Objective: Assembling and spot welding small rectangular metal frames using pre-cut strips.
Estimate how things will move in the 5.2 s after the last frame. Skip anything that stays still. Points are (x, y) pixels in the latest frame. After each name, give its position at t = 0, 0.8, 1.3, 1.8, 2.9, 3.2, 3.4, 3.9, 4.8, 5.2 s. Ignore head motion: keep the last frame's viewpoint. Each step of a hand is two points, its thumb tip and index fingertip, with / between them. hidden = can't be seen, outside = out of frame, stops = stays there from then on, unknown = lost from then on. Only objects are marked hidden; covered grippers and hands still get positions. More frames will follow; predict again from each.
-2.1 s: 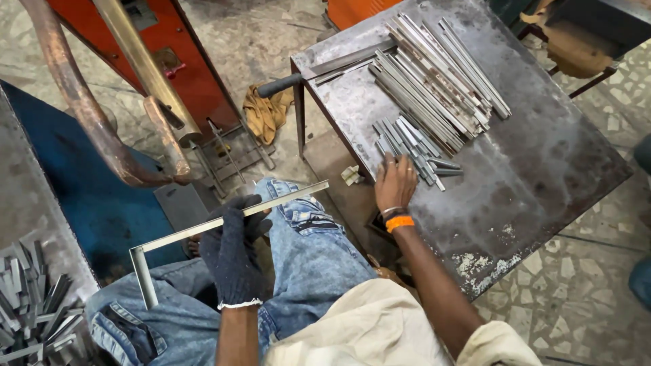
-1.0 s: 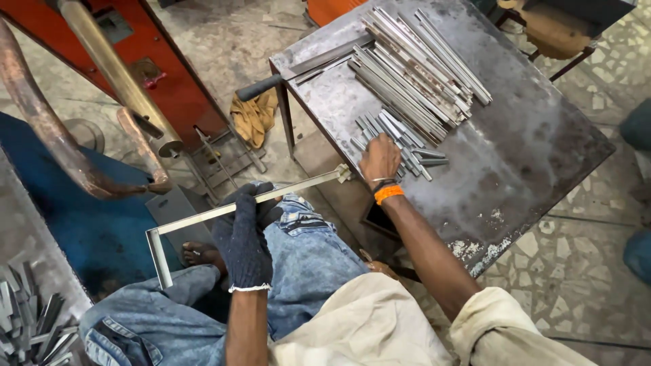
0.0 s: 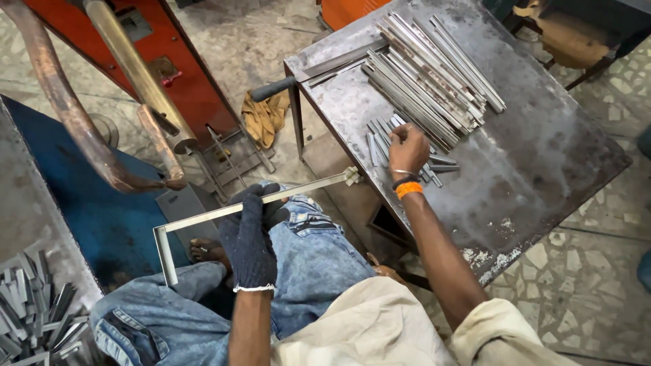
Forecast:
rectangular metal frame: (237, 208) (227, 213) (129, 266) (71, 282) (42, 299) (64, 288) (144, 274) (261, 213) (173, 279) (165, 334)
short metal strip: hidden (383, 151) (266, 185) (196, 209) (175, 224) (183, 217) (225, 209) (291, 175) hidden hidden
long metal strip: hidden hidden hidden hidden hidden hidden hidden hidden (379, 117) (261, 281)
left hand: (250, 197)/(259, 187) (240, 202)/(250, 191) (136, 251)/(151, 235) (51, 286)/(70, 268) (23, 299)/(41, 274) (57, 292)/(93, 282) (153, 282)/(172, 285) (262, 224)/(267, 230) (213, 318)/(208, 305) (137, 311)/(100, 283)
right hand: (390, 134)/(394, 134) (372, 150)/(380, 152) (267, 208)/(266, 170) (202, 230)/(190, 186) (178, 242)/(169, 194) (193, 238)/(189, 181) (236, 225)/(232, 173) (369, 124)/(372, 125) (372, 93)/(395, 58) (226, 253)/(214, 215)

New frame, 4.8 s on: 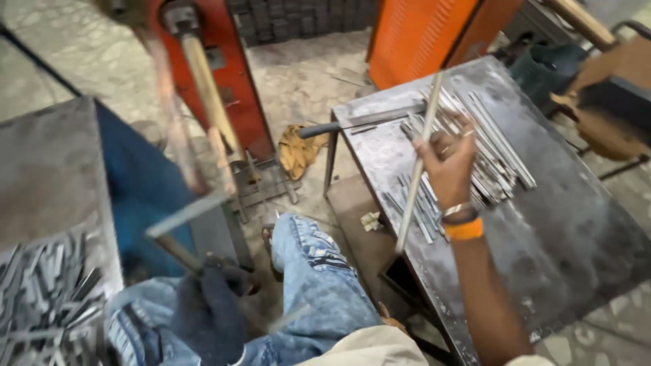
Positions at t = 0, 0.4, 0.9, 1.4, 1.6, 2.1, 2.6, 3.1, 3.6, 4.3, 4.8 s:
rectangular metal frame: (209, 272) (199, 319) (246, 309) (243, 313) (244, 313) (274, 281) (320, 192) (325, 194) (321, 198) (309, 224) (190, 298)
long metal strip: (419, 163) (290, 290) (277, 289) (274, 295) (275, 294) (297, 258) (311, 166) (317, 170) (314, 172) hidden hidden
left hand: (236, 317)/(234, 304) (182, 292)/(156, 259) (201, 282)/(186, 253) (196, 285)/(179, 254) (196, 284)/(180, 255) (237, 279)/(210, 263) (260, 250)/(247, 235) (233, 218)/(224, 198) (227, 217)/(219, 196) (207, 243)/(218, 228) (243, 241)/(249, 227)
right hand: (416, 141)/(442, 115) (264, 257)/(261, 221) (250, 254)/(247, 217) (245, 256)/(240, 217) (246, 256)/(240, 218) (262, 237)/(254, 205) (277, 188)/(254, 167) (272, 193)/(248, 183) (272, 194)/(247, 183) (264, 213)/(244, 202) (216, 234)/(206, 219)

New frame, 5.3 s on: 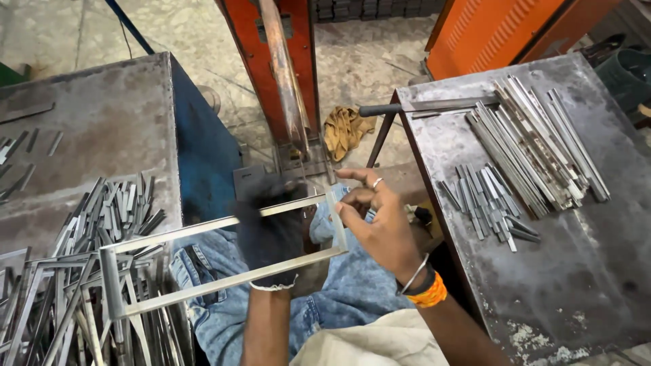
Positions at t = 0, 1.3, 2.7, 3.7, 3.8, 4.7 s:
rectangular metal frame: (224, 251) (206, 229) (174, 281) (142, 333) (138, 333) (150, 340)
left hand: (277, 184)/(291, 173) (187, 164)/(222, 196) (166, 280)/(160, 281) (151, 331)/(145, 333) (153, 331)/(150, 340) (129, 332)/(115, 334)
right hand: (339, 207)/(339, 176) (313, 170)/(308, 160) (293, 232)/(293, 228) (289, 236)/(289, 232) stops

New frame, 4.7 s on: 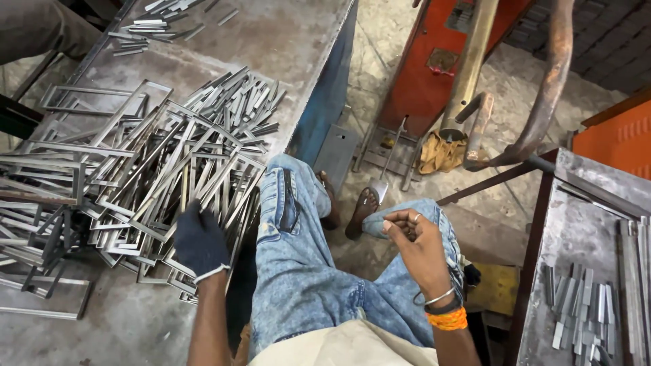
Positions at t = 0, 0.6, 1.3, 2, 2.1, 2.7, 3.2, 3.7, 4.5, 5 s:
bunch of rectangular metal frames: (158, 173) (157, 170) (102, 121) (173, 183) (162, 180) (162, 180) (162, 180) hidden hidden hidden
handful of short metal strips: hidden hidden hidden hidden hidden hidden hidden hidden (266, 131) (333, 162)
left hand: (207, 210)/(197, 203) (187, 169)/(170, 162) (83, 121)/(82, 111) (193, 192)/(179, 174) (217, 192)/(198, 186) (211, 214)/(190, 195) (231, 215)/(198, 192) (259, 130)/(255, 127) (262, 143)/(257, 138) (289, 100)/(283, 103)
right hand: (387, 226)/(387, 221) (388, 225)/(388, 222) (388, 224)/(387, 221) (355, 231)/(355, 227) (353, 234)/(354, 230) (358, 234)/(357, 230) (360, 236)/(359, 231) (367, 232)/(368, 228) (382, 227)/(382, 224) (558, 250)/(559, 249)

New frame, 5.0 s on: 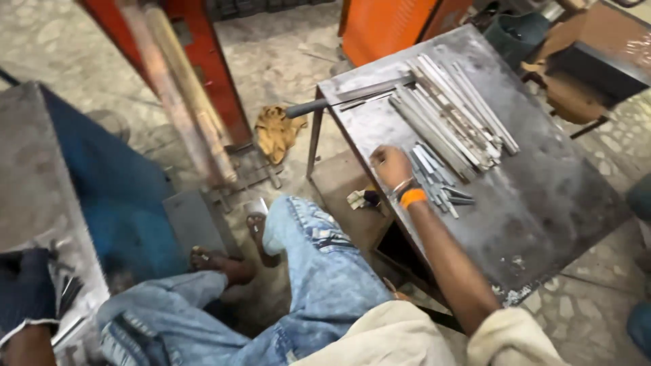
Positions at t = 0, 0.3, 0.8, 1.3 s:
handful of short metal strips: (150, 264) (207, 244) (277, 232) (214, 251)
long metal strip: hidden hidden (444, 115) (386, 145)
left hand: (48, 254)/(47, 261) (194, 221)/(194, 223) (276, 211)/(276, 203) (206, 237)/(198, 219)
right hand: (372, 160)/(373, 158) (421, 133)/(422, 132) (431, 120)/(435, 118) (384, 116)/(377, 107)

